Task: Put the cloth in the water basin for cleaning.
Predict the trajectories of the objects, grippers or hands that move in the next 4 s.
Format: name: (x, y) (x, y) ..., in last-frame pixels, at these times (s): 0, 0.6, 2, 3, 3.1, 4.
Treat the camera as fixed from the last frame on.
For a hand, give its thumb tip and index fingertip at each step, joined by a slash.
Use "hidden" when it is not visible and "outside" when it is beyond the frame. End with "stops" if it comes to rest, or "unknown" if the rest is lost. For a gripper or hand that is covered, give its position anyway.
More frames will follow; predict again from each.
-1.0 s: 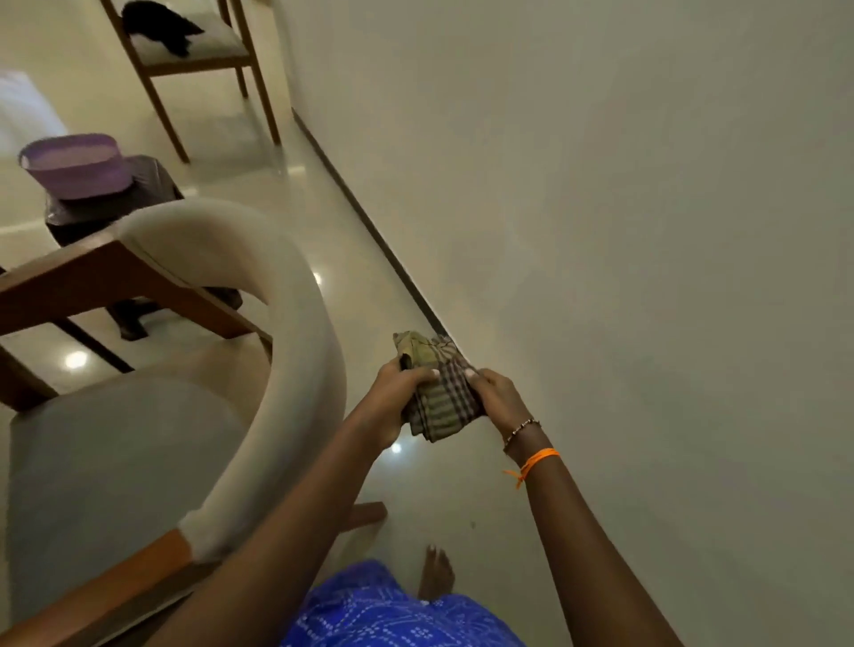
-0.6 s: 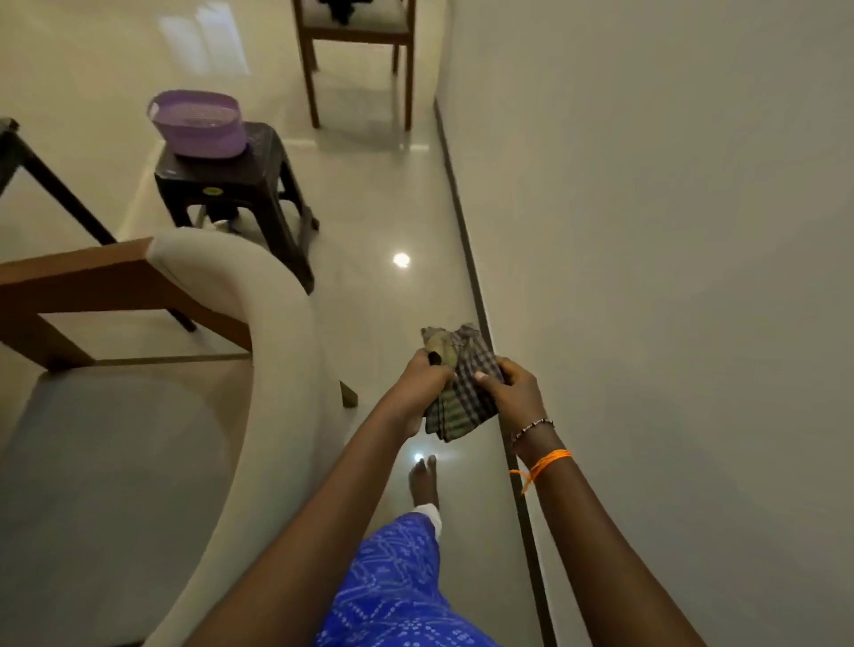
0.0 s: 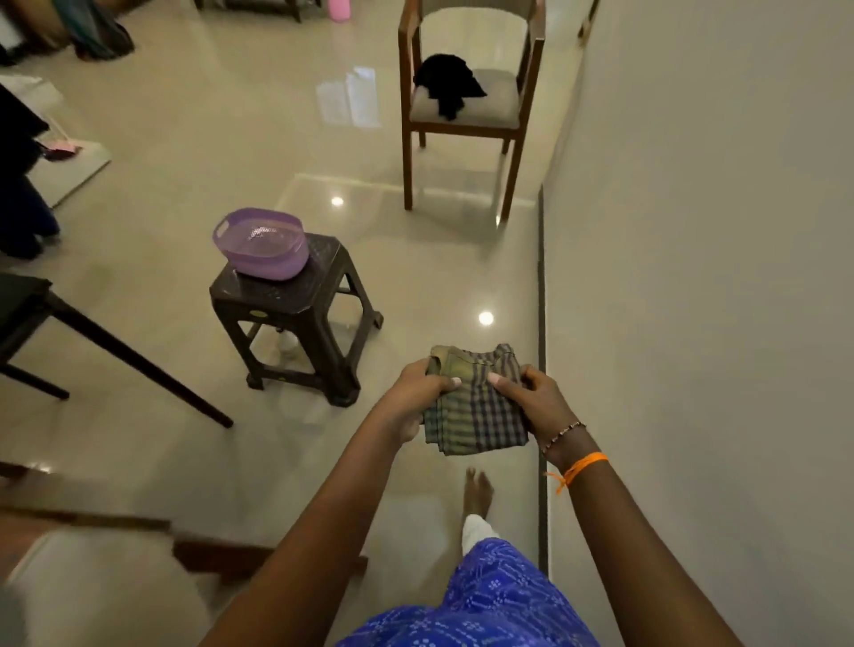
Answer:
folded green checkered cloth: (475, 399) (446, 186) (200, 115) (39, 179) (52, 184) (238, 214)
left hand: (459, 380)/(464, 368) (442, 170)/(431, 179) (180, 116)/(187, 118) (46, 169)/(38, 193) (60, 175)/(63, 196) (240, 201)/(248, 215)
right hand: (488, 377)/(496, 384) (449, 164)/(453, 172) (181, 101)/(188, 113) (18, 178)/(9, 193) (31, 184)/(26, 196) (234, 222)/(248, 229)

